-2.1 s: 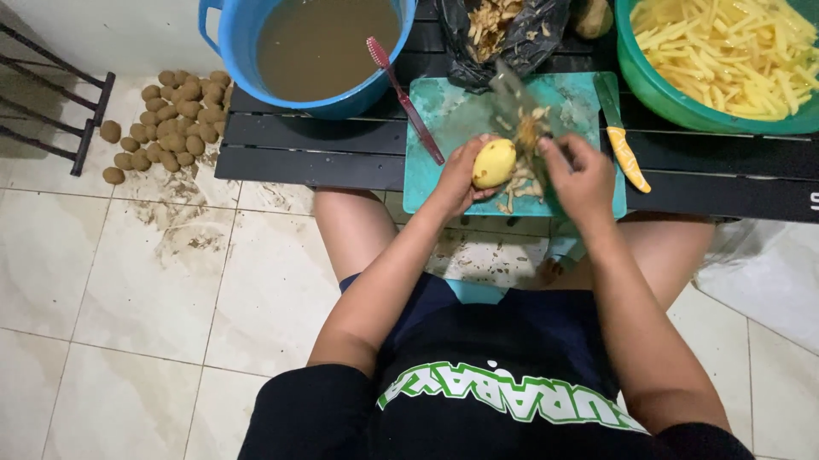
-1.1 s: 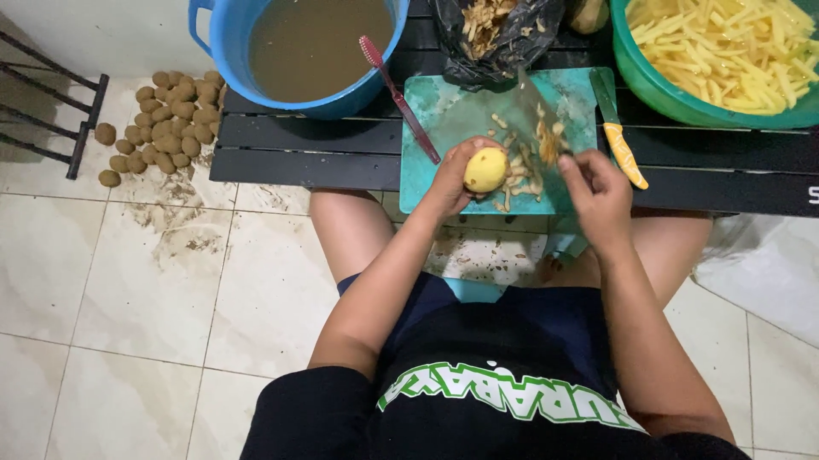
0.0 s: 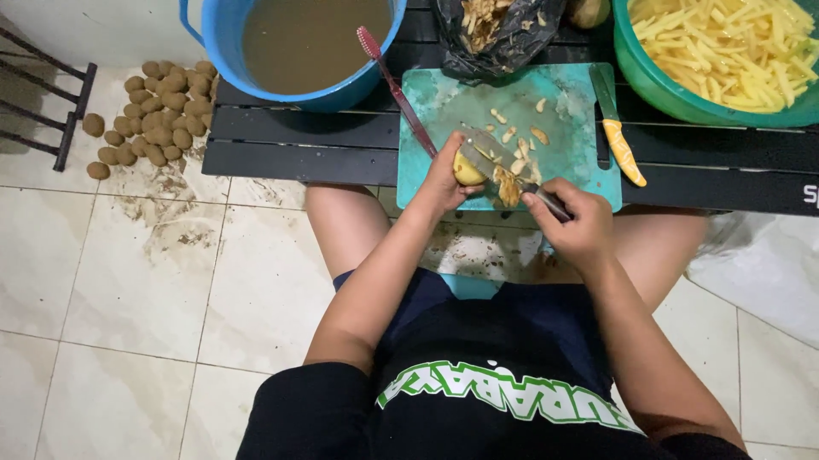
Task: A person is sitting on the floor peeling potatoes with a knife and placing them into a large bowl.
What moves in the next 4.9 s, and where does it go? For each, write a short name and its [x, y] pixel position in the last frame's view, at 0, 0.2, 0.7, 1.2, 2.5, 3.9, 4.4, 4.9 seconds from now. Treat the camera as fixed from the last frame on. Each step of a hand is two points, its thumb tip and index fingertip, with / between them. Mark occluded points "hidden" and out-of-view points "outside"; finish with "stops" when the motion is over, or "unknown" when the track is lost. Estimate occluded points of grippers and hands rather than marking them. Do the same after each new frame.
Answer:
peeled yellow potato: [468, 167] [469, 165] [476, 151] [485, 123] [495, 141] [474, 113] [472, 138] [490, 152]
steel peeler knife with dark handle: [514, 175] [515, 165] [533, 146] [513, 173] [561, 112] [527, 146] [523, 165] [521, 144]
left hand: [466, 131]/[477, 148] [463, 131]/[480, 146] [462, 123]/[486, 131] [467, 119]/[477, 119] [479, 131]/[492, 116] [453, 101]/[466, 92] [450, 97]/[474, 113] [479, 123]/[487, 117]
right hand: [526, 199]/[539, 204] [525, 184]/[536, 191] [545, 172]/[550, 187] [525, 196]/[541, 205] [575, 142]/[579, 157] [543, 175]/[541, 193] [535, 191]/[545, 198] [532, 168]/[543, 178]

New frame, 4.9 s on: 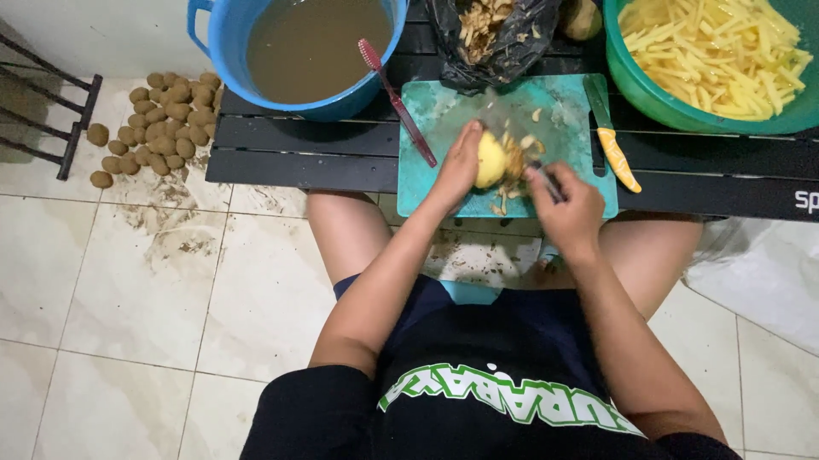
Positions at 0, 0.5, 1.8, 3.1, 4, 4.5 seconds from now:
peeled yellow potato: [489, 158] [470, 152] [493, 159] [496, 160] [485, 155] [495, 161]
steel peeler knife with dark handle: [520, 151] [509, 167] [533, 136] [542, 126] [528, 159] [535, 135]
left hand: [479, 131]/[486, 125] [458, 116]/[474, 120] [480, 131]/[502, 139] [482, 137]/[506, 141] [466, 132]/[488, 136] [476, 134]/[501, 139]
right hand: [530, 174]/[541, 185] [518, 195]/[531, 200] [547, 163]/[553, 175] [554, 152]/[559, 167] [543, 182]/[551, 191] [548, 161]/[555, 172]

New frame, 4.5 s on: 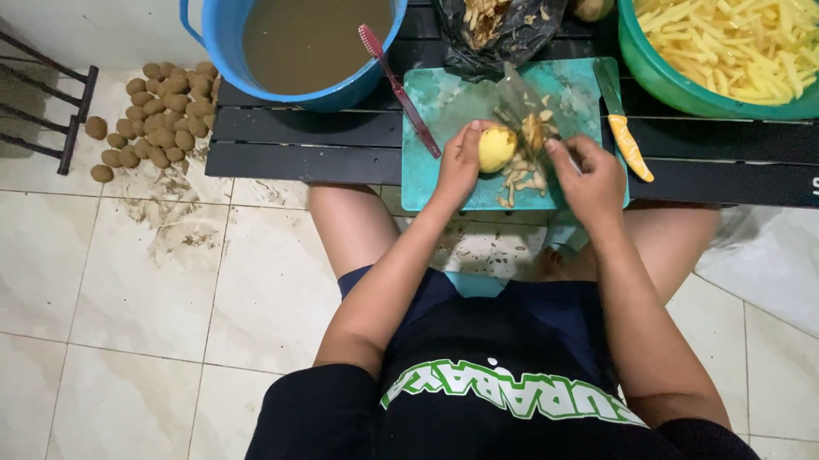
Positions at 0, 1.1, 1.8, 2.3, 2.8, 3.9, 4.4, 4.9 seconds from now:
peeled yellow potato: [496, 148] [494, 147] [478, 136] [495, 145] [485, 151] [476, 146] [480, 141] [481, 152]
steel peeler knife with dark handle: [537, 120] [529, 124] [507, 157] [538, 110] [523, 151] [512, 143] [532, 124] [524, 164]
left hand: [476, 120]/[502, 125] [481, 123]/[488, 124] [461, 109]/[477, 113] [481, 121]/[498, 111] [468, 123]/[484, 121] [463, 122]/[477, 116] [466, 117]/[483, 116] [472, 121]/[485, 122]
right hand: [550, 147]/[558, 158] [543, 151]/[551, 169] [516, 185]/[535, 196] [552, 139]/[559, 153] [531, 175]/[545, 188] [522, 164]/[536, 184] [547, 154]/[552, 169] [533, 189]/[539, 206]

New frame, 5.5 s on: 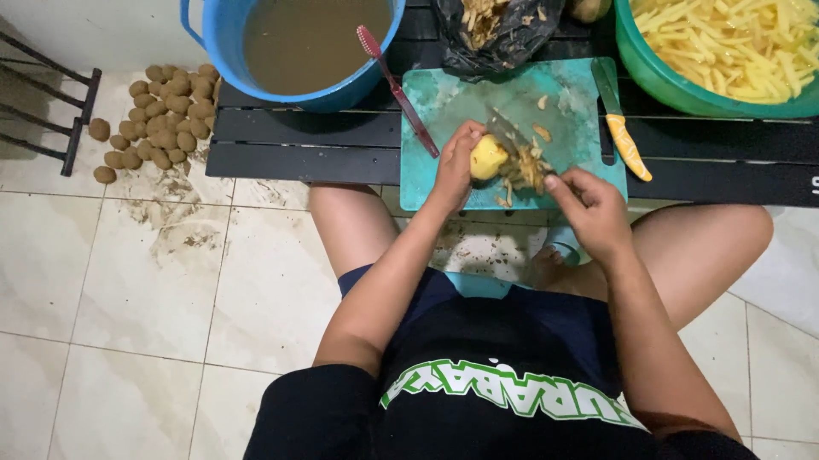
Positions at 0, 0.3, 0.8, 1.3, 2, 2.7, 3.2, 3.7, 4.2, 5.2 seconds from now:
peeled yellow potato: [488, 157] [480, 161] [496, 164] [483, 144] [490, 147] [498, 151] [480, 152] [497, 160] [488, 163] [505, 167]
steel peeler knife with dark handle: [530, 156] [527, 172] [533, 144] [534, 150] [531, 140] [557, 123] [529, 169] [549, 144] [537, 174] [546, 153]
left hand: [476, 133]/[489, 136] [472, 135]/[484, 139] [487, 137]/[504, 142] [472, 124]/[475, 127] [472, 121]/[486, 126] [479, 125]/[503, 123] [468, 115]/[490, 131] [484, 130]/[504, 137] [479, 133]/[490, 137] [492, 139]/[509, 144]
right hand: [548, 181]/[553, 200] [541, 202]/[550, 220] [552, 170]/[555, 193] [546, 173]/[547, 188] [547, 165]/[550, 181] [570, 149]/[574, 169] [543, 195]/[556, 203] [563, 167]/[564, 184] [550, 202]/[565, 212] [563, 177]/[570, 192]

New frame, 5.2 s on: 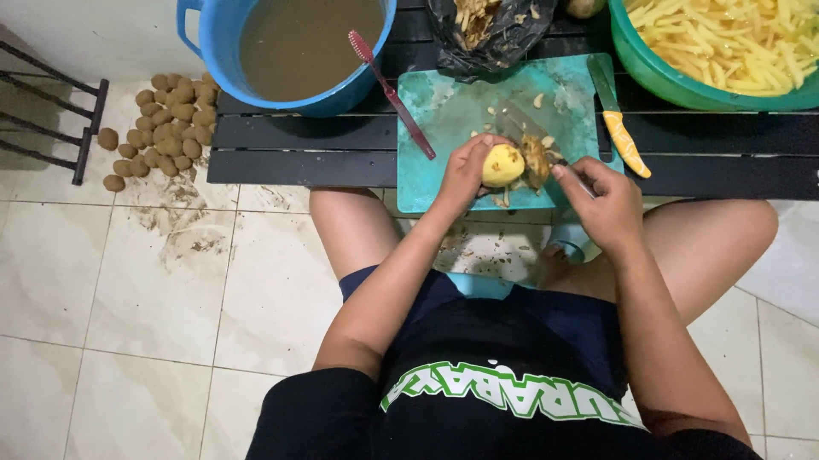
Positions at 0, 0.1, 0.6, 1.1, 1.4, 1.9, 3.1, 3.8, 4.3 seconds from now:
peeled yellow potato: [502, 165] [498, 159] [492, 143] [497, 142] [487, 130] [476, 146] [477, 166] [469, 163] [477, 140]
steel peeler knife with dark handle: [541, 149] [545, 144] [542, 153] [549, 131] [544, 144] [553, 144] [524, 146] [508, 144] [553, 120]
left hand: [488, 137]/[505, 142] [480, 131]/[502, 131] [509, 158]/[480, 130] [510, 160]/[487, 130] [496, 142]/[483, 113] [460, 124]/[482, 121] [472, 141]/[492, 148] [461, 135]/[481, 142] [497, 141]/[484, 117]
right hand: [559, 174]/[567, 188] [566, 173]/[572, 189] [560, 178]/[561, 199] [563, 163]/[576, 172] [555, 167]/[558, 183] [568, 172]/[570, 189] [542, 172]/[547, 186] [524, 168]/[528, 184] [566, 159]/[574, 159]

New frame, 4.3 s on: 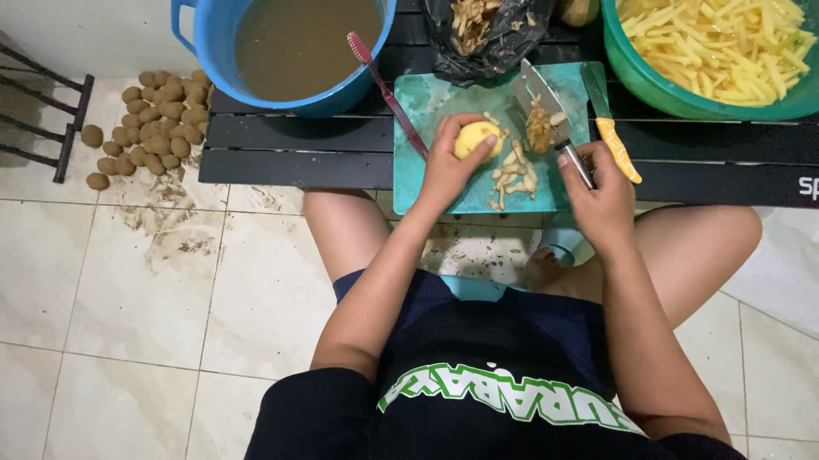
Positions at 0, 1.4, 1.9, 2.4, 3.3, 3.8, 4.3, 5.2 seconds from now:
peeled yellow potato: [477, 141] [441, 98] stops
steel peeler knife with dark handle: [553, 123] [536, 121] [559, 117] [555, 137] [538, 151] [559, 149] [528, 154] [548, 148]
left hand: [497, 142]/[484, 118] [533, 139]/[529, 113] [501, 156]/[506, 136] [495, 176]/[509, 156] [505, 178]/[512, 164] [510, 166]/[500, 106] [457, 120]/[513, 107] [432, 121]/[481, 103]
right hand: [565, 162]/[572, 162] [544, 160]/[554, 165] [565, 157]/[585, 150] [572, 169]/[575, 164] [558, 188]/[572, 174] [570, 186]/[586, 178] [546, 187]/[554, 177] [567, 182]/[574, 175]

